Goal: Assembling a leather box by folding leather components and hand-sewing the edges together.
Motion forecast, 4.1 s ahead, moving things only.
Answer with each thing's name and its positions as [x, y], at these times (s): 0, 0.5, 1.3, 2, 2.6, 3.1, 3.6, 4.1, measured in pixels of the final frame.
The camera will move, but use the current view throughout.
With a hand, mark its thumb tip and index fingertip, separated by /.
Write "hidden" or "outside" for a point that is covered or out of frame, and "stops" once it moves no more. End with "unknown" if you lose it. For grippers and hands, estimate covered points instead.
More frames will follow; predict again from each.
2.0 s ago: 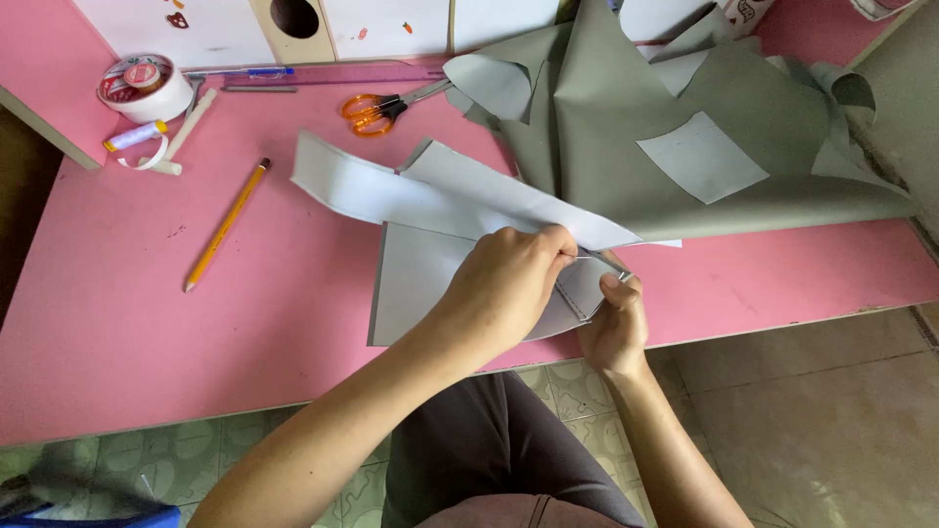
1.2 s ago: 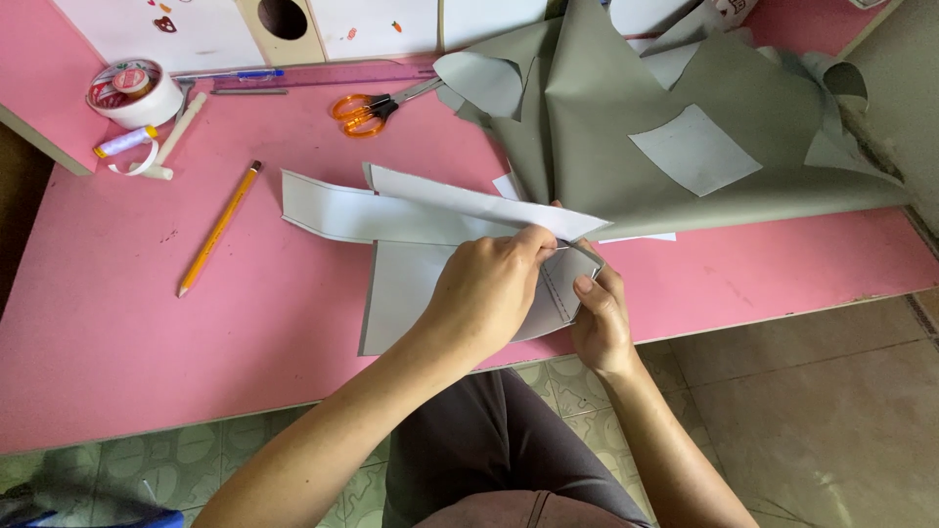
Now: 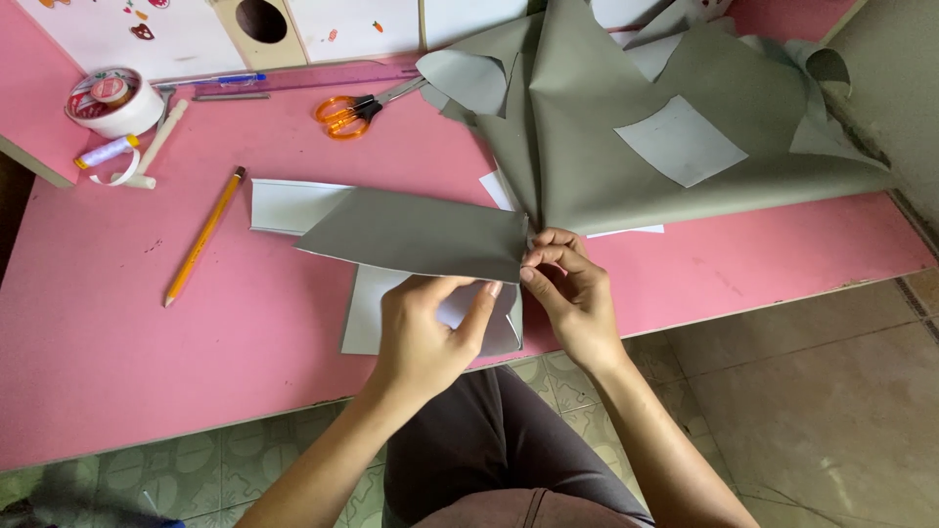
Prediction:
sewing needle with thread: [525, 264] [515, 273] [522, 261] [505, 269] [484, 277] [476, 291] stops
left hand: [500, 281]/[492, 276] [478, 277]/[485, 267] [460, 270]/[467, 258] [468, 266]/[473, 261] [463, 286]/[465, 281] [458, 286]/[463, 278] [459, 288]/[461, 282] [454, 287]/[466, 287]
right hand: [524, 271]/[524, 269] [537, 264]/[529, 267] [555, 247]/[550, 247] [510, 276]/[502, 284] [486, 293]/[476, 297] [479, 303]/[464, 312] stops

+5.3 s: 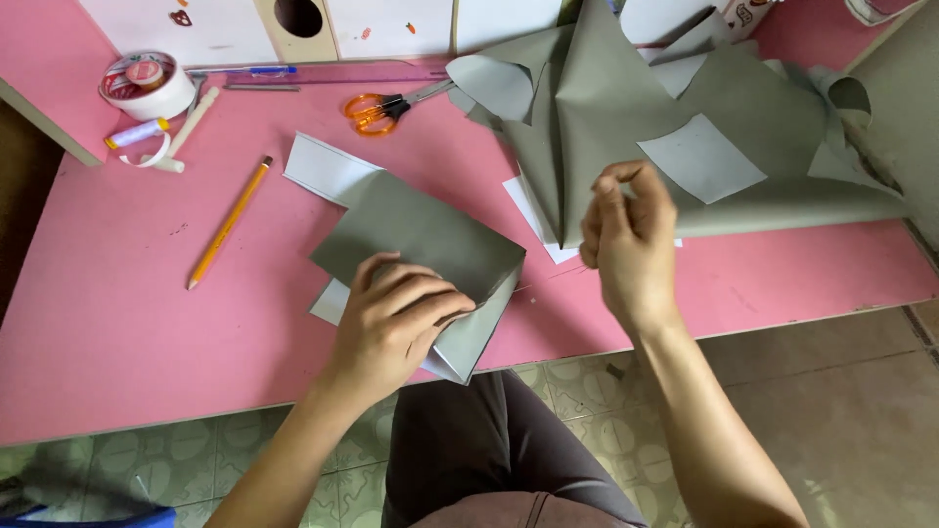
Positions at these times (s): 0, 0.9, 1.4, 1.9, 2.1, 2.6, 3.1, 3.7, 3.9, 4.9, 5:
grey-green partly sewn leather box: [418, 257] [406, 264] [424, 226] [414, 204] [416, 199] [407, 197] [401, 200] [397, 199] [398, 201] [404, 205] [402, 208]
sewing needle with thread: [602, 179] [496, 207] [497, 226] [485, 201] [486, 197] [458, 227] [437, 259] [428, 261] [424, 265] [428, 253] [426, 254]
left hand: [457, 304]/[466, 303] [461, 364]/[424, 300] [415, 295]/[436, 289] [399, 279]/[410, 269] [401, 272]/[419, 272] [399, 269]/[417, 275] [398, 267]/[412, 275] [400, 268]/[411, 275] [398, 264]/[411, 270] [408, 276]/[399, 299] [407, 279]/[408, 297]
right hand: [610, 181]/[597, 188] [494, 211]/[480, 216] [511, 239]/[492, 233] [498, 205]/[482, 188] [508, 196]/[483, 189] [462, 216]/[454, 231] [445, 252]/[440, 267] [435, 250]/[436, 266] [430, 253]/[430, 266] [434, 240]/[429, 244] [429, 238]/[424, 243]

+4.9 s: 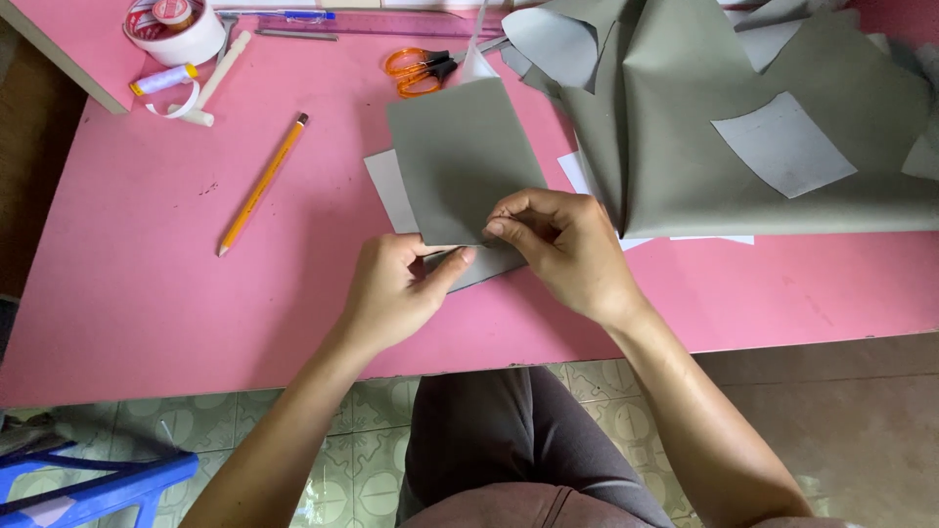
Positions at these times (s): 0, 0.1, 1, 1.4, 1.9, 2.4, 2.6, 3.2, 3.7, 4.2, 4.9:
grey-green partly sewn leather box: [461, 176] [458, 180] [447, 188] stops
left hand: [459, 256]/[448, 281] [457, 259]/[457, 279] [456, 266]/[420, 299] [456, 264]/[423, 297] [457, 266]/[422, 298] [453, 262]/[445, 292] [456, 256]/[456, 277] [445, 260]/[453, 260] [452, 262]/[454, 275] [455, 251]/[461, 261] [448, 264]/[450, 268]
right hand: [495, 220]/[489, 224] [489, 218]/[484, 223] [486, 231]/[477, 230] [487, 230]/[475, 231] [481, 234]/[471, 236] [487, 227]/[478, 233] [485, 230]/[473, 230] stops

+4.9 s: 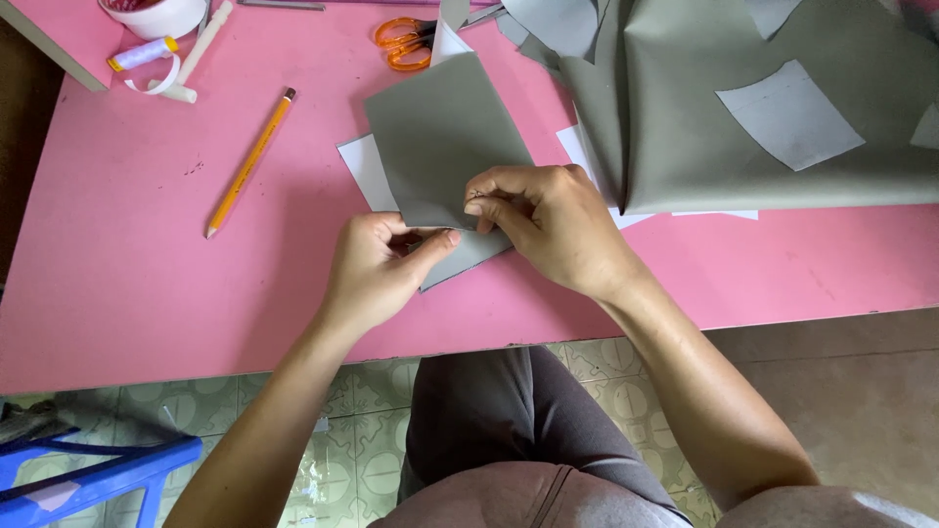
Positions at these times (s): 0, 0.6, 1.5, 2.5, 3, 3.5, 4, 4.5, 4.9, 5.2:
grey-green partly sewn leather box: [443, 161] [445, 162] [455, 166] [467, 168] [489, 166] [534, 150] [503, 238] [469, 224] stops
sewing needle with thread: [465, 213] [461, 216] [446, 226] [454, 237] [524, 225] [543, 228] [561, 230] [579, 233] [572, 242] [557, 241]
left hand: [444, 243]/[446, 247] [442, 245]/[443, 251] [447, 240]/[447, 247] [441, 243]/[447, 247] [490, 290]/[493, 223] [605, 289]/[638, 266] [683, 337]/[721, 329] [579, 256]/[586, 242] [546, 247]/[553, 244] [513, 254]/[538, 240]
right hand: [478, 202]/[466, 207] [477, 204]/[464, 212] [460, 216]/[457, 227] [471, 233]/[468, 240] [538, 229]/[529, 225] [652, 223]/[642, 197] [651, 226]/[645, 203] [599, 233]/[581, 238] [582, 242]/[572, 239] [569, 239]/[562, 241]

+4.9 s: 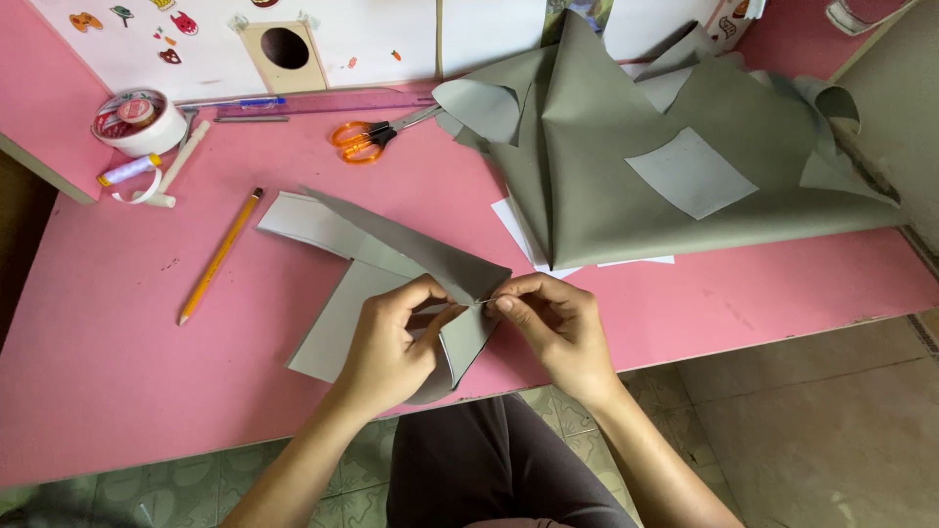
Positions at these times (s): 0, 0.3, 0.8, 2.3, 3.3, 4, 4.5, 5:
grey-green partly sewn leather box: [402, 293] [402, 290] [390, 298] [391, 290] [388, 299] [404, 328] [416, 315] [418, 309]
sewing needle with thread: [487, 302] [474, 302] [468, 323] hidden hidden hidden [508, 278] [523, 273]
left hand: [464, 309]/[471, 305] [443, 317]/[462, 302] [439, 335]/[453, 341] [380, 291]/[388, 286] [361, 371]/[367, 374] [484, 333]/[505, 336] [486, 292]/[498, 279] [503, 287]/[510, 282]
right hand: [495, 301]/[488, 300] [484, 300]/[478, 302] [472, 327]/[465, 317] [493, 282]/[484, 273] [481, 297]/[479, 274] [538, 332]/[527, 290] [551, 295]/[539, 267] [557, 294]/[545, 289]

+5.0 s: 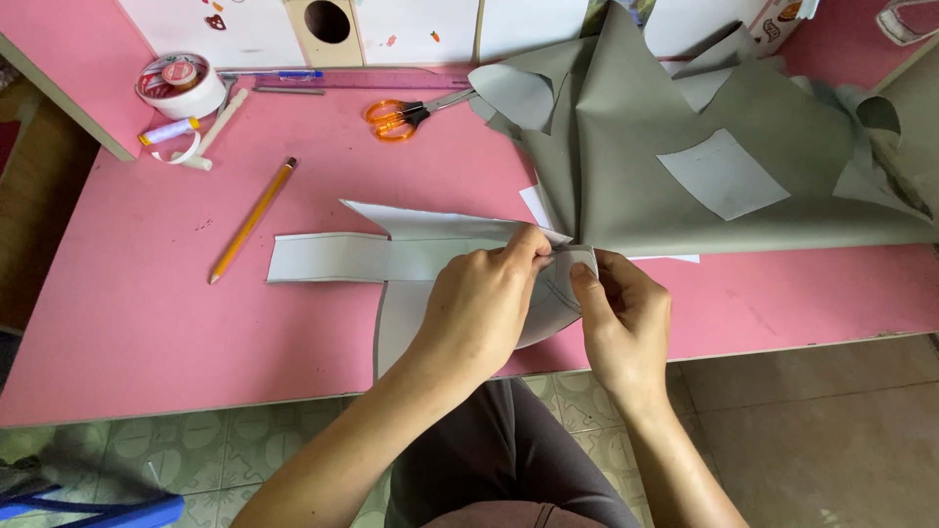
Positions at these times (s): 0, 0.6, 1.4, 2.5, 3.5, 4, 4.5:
grey-green partly sewn leather box: [448, 282] [449, 282] [452, 282] [440, 280] [421, 250] [429, 242] [427, 245]
sewing needle with thread: [555, 252] [558, 252] [562, 250] [544, 285] [643, 241] [534, 287] [496, 298]
left hand: [534, 265]/[541, 261] [536, 265]/[543, 261] [537, 262]/[546, 262] [504, 294]/[500, 312] [459, 329]/[456, 321] [473, 286]/[473, 285] [473, 289]/[466, 290]
right hand: [585, 278]/[572, 273] [587, 275]/[573, 254] [590, 277]/[574, 261] [572, 290]/[545, 283] [639, 248]/[639, 252] [542, 287]/[534, 280] [499, 305]/[488, 305]

